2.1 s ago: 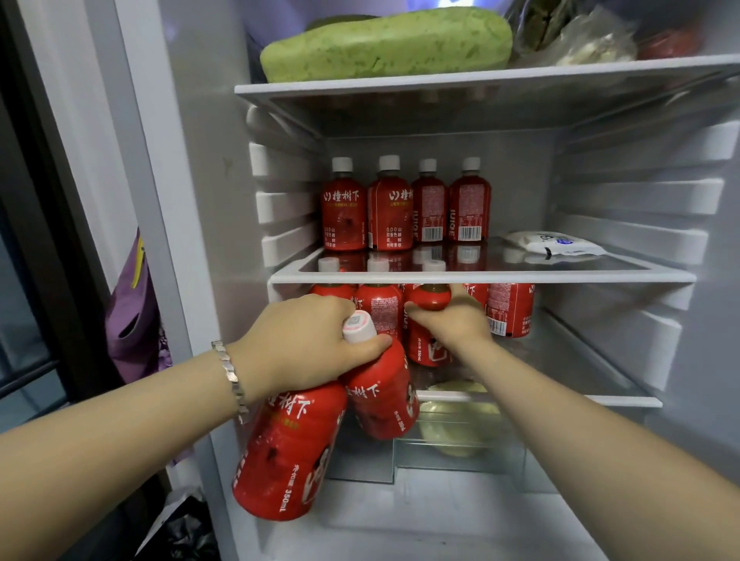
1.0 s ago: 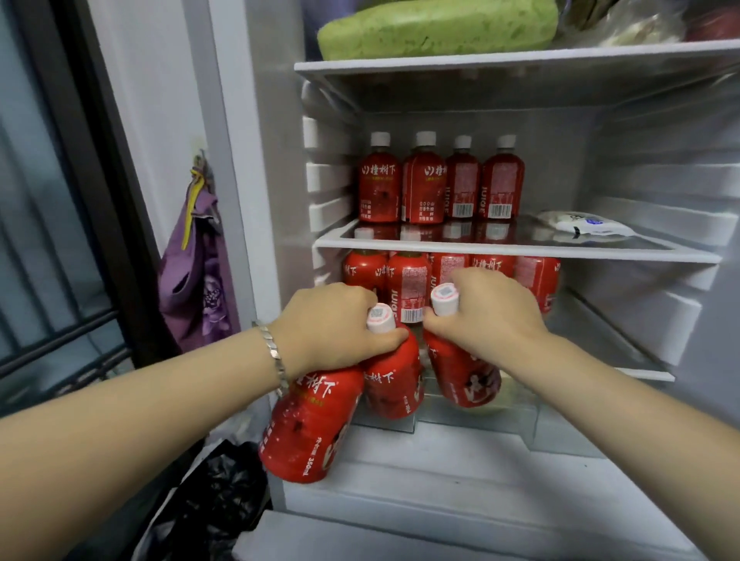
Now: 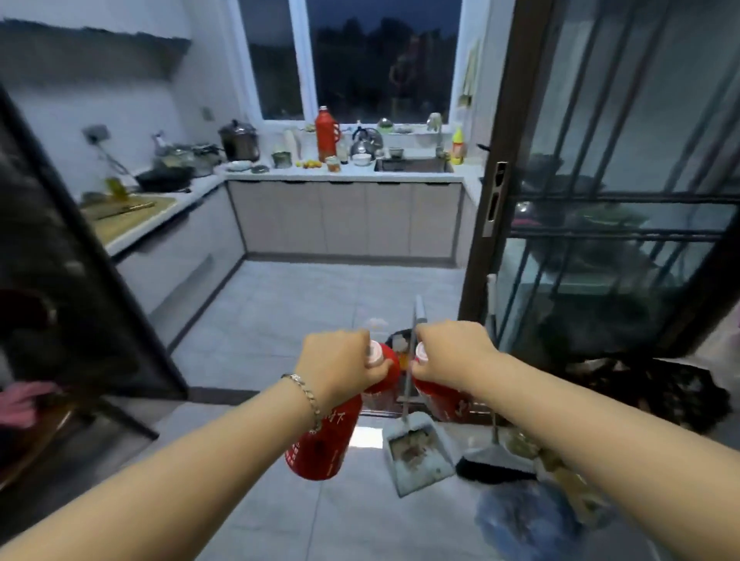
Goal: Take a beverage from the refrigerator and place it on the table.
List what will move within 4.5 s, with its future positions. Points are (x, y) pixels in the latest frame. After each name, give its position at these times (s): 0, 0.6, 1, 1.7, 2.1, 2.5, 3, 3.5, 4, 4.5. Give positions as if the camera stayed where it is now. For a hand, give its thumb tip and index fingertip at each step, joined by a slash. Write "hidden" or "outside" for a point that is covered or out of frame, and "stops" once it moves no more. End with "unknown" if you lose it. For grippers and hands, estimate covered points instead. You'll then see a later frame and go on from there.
red juice bottle with white cap: (323, 437) outside outside outside hidden hidden outside outside outside outside
red juice bottle with white cap: (383, 372) outside outside outside outside outside outside outside outside outside
red juice bottle with white cap: (439, 391) outside outside outside outside outside outside stops
left hand: (393, 355)/(362, 350) outside outside outside outside outside outside outside outside outside
right hand: (407, 350)/(417, 334) outside outside outside outside outside outside outside outside outside

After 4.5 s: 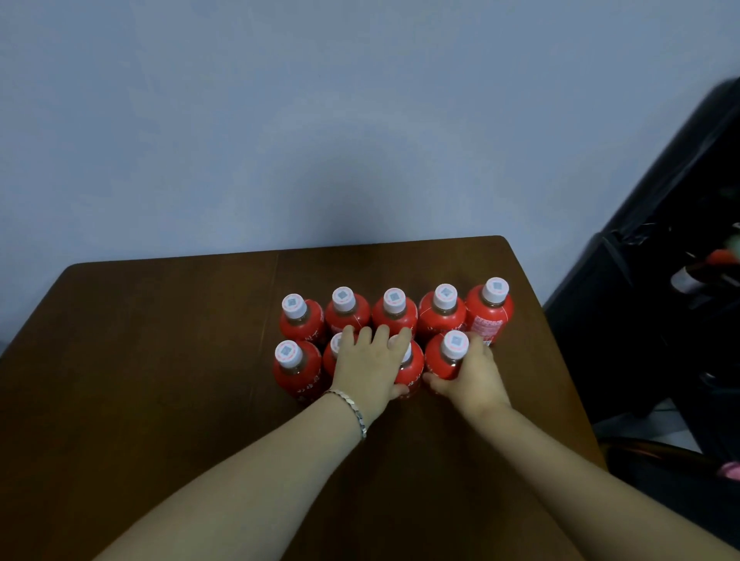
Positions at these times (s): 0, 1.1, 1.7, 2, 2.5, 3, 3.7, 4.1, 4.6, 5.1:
red juice bottle with white cap: (447, 357) (456, 399) hidden hidden hidden hidden hidden hidden hidden hidden
left hand: (408, 380)/(406, 319) (545, 502)/(517, 475) unknown
right hand: (425, 377)/(456, 333) (595, 536)/(583, 504) unknown

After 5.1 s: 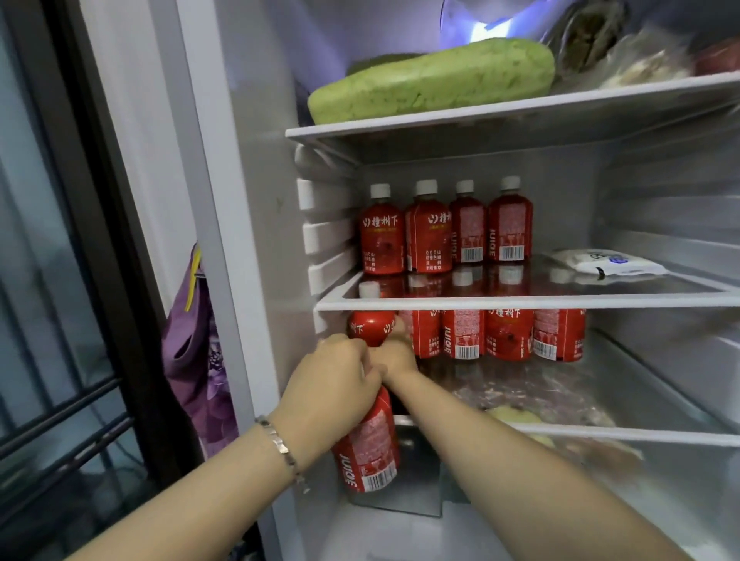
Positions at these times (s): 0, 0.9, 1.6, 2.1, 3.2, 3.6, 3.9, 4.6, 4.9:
red juice bottle with white cap: (367, 442) (373, 486) (388, 484) (400, 487) (365, 507) outside hidden hidden hidden
red juice bottle with white cap: (371, 325) (449, 411) (474, 437) (488, 442) (463, 450) outside hidden hidden hidden
red juice bottle with white cap: (558, 330) (558, 330) (560, 322) (567, 371) (570, 458) outside hidden hidden hidden
left hand: (386, 357)/(365, 373) (467, 361)/(414, 363) (485, 369)/(439, 376) (503, 376)/(455, 382) (488, 387)/(439, 389) outside unknown
right hand: (348, 346)/(387, 318) (429, 457)/(423, 380) (523, 346)/(576, 332) (528, 387)/(589, 348) (500, 379)/(534, 375) (378, 547)/(397, 509) unknown

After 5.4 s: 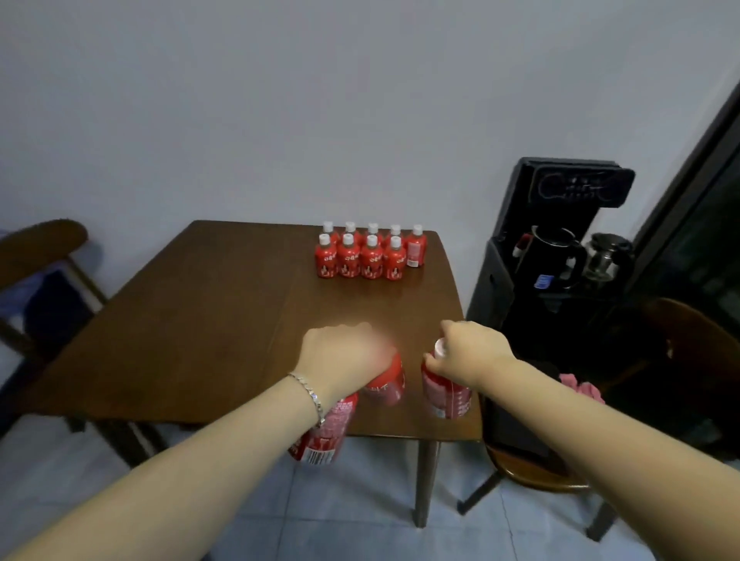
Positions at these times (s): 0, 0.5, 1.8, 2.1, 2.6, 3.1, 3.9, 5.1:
red juice bottle with white cap: (324, 430) (289, 279) (334, 251) (326, 254) (321, 251) (319, 256) (318, 248) hidden
red juice bottle with white cap: (385, 376) (327, 255) (359, 238) (351, 247) (341, 256) (341, 256) (340, 251) hidden
red juice bottle with white cap: (446, 385) (374, 281) (412, 259) (411, 255) (411, 255) (411, 255) (411, 255) hidden
left hand: (396, 346)/(365, 340) (343, 254)/(325, 251) (368, 249)/(356, 252) (357, 264)/(349, 257) (329, 266)/(324, 251) (325, 269)/(317, 259) (342, 264)/(334, 269) unknown
right hand: (419, 350)/(440, 341) (366, 263)/(382, 261) (417, 239)/(428, 261) (351, 279)/(349, 251) (331, 275)/(348, 261) (331, 275)/(355, 261) (364, 275)/(368, 277) unknown

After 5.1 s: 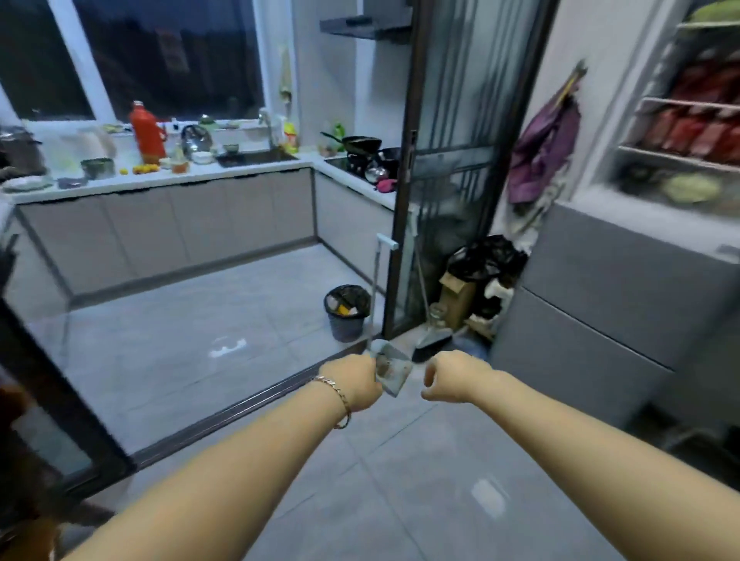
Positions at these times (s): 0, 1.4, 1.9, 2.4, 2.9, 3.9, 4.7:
red juice bottle with white cap: hidden (711, 71) (711, 71) (712, 74) (721, 81) (717, 79) (708, 83)
red juice bottle with white cap: hidden (735, 73) (735, 73) outside outside outside outside
left hand: (379, 378)/(371, 380) (688, 114)/(684, 118) (718, 79)/(715, 66) (733, 60)/(717, 56) outside outside outside
right hand: (422, 390)/(431, 392) (715, 124)/(720, 129) (725, 84)/(738, 88) (727, 83)/outside outside outside outside

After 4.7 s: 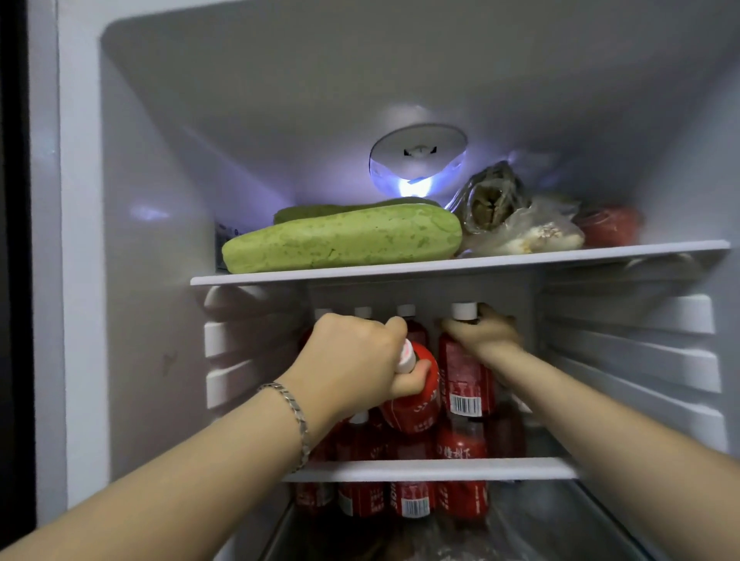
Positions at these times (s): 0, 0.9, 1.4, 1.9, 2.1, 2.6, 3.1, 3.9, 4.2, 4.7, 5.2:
red juice bottle with white cap: (324, 422) (268, 512) hidden hidden hidden hidden hidden hidden hidden hidden hidden
red juice bottle with white cap: (410, 385) (397, 438) hidden hidden hidden hidden hidden hidden hidden hidden hidden
red juice bottle with white cap: (466, 365) (472, 424) outside hidden hidden hidden hidden hidden hidden hidden hidden
left hand: (411, 368)/(373, 356) (394, 406)/(338, 401) unknown
right hand: (434, 321)/(457, 313) (435, 389)/(461, 384) outside unknown

